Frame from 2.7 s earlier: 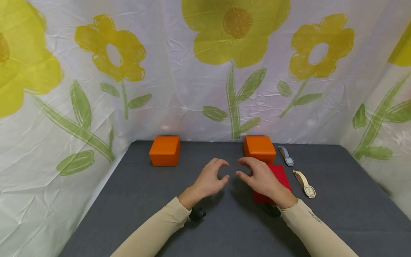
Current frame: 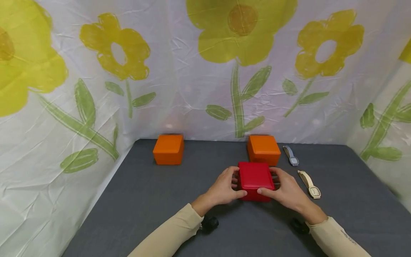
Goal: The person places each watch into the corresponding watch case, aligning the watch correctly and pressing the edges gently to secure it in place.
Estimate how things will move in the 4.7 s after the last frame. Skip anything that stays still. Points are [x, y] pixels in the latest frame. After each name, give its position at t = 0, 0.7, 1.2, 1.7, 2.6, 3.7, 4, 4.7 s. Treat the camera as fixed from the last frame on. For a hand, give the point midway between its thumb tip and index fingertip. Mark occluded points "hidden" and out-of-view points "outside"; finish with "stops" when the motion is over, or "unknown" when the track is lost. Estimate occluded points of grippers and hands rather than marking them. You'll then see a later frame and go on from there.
red watch box: [256, 181] [241, 179] [230, 177] [221, 174] [219, 172] stops
left hand: [239, 180] [225, 178] [215, 176] [206, 174] [205, 174] [205, 171] stops
right hand: [258, 178] [243, 176] [233, 174] [223, 172] [224, 171] [224, 175] [224, 175] [222, 158]

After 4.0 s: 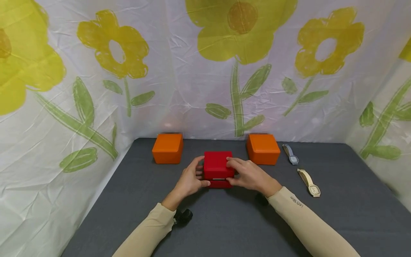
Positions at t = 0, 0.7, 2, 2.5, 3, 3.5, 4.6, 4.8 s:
left hand: [204, 169] [203, 167] [204, 168] [204, 172] [205, 173] [206, 170] [214, 172] [215, 172]
right hand: [224, 174] [222, 157] [222, 138] [237, 144] [259, 153] [278, 161] [303, 177] [304, 179]

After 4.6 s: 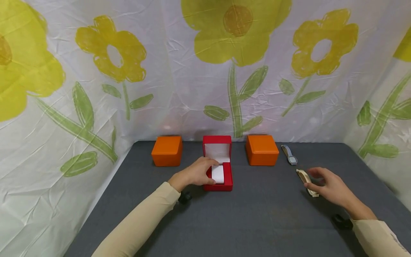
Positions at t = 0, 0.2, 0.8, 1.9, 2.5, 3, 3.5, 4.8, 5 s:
cream-strapped gold watch: [310, 188] [311, 187] [312, 188] [297, 177] [275, 171] [254, 166] [241, 165] [232, 167] [232, 167]
white watch cushion: [218, 174] [218, 174] hidden [219, 166] [225, 168] [227, 170] [227, 172] [223, 168] [222, 169]
right hand: [301, 176] [302, 178] [304, 187] [294, 178] [273, 172] [252, 167] [237, 165] [226, 170] [225, 169]

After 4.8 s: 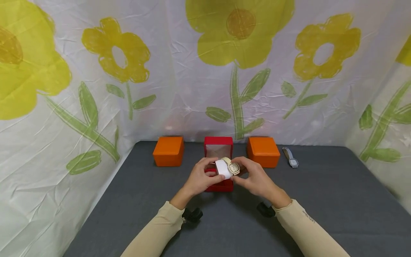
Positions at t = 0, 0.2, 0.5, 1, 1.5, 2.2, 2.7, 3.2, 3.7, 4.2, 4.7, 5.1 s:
cream-strapped gold watch: [233, 168] [232, 168] [232, 167] [230, 166] [231, 175] [230, 175] stops
right hand: [226, 171] [226, 170] [226, 169] [226, 168] [226, 173] [227, 174] [226, 174] [225, 175] stops

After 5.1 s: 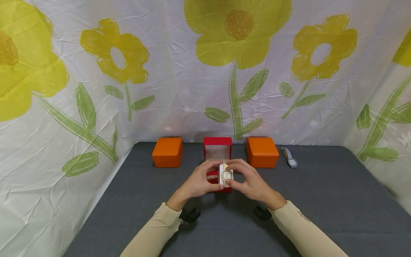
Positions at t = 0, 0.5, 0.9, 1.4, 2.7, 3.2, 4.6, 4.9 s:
cream-strapped gold watch: [227, 175] [229, 174] [229, 173] [226, 170] [218, 170] [218, 172] stops
left hand: [220, 174] [220, 175] [220, 175] [218, 171] [212, 172] [212, 173] [205, 176] [205, 176]
right hand: [222, 176] [224, 173] [224, 172] [224, 172] [217, 173] [218, 172] [221, 142] [221, 144]

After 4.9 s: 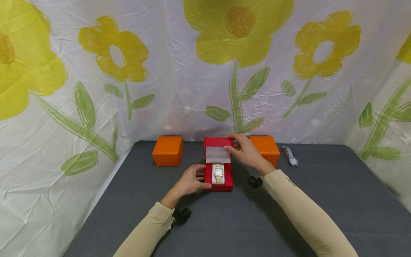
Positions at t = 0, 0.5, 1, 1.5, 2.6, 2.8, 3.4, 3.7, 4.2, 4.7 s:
right hand: [221, 143] [222, 148] [222, 149] [222, 157] [223, 177] [222, 179] [222, 177] [222, 177] [223, 178] [225, 175]

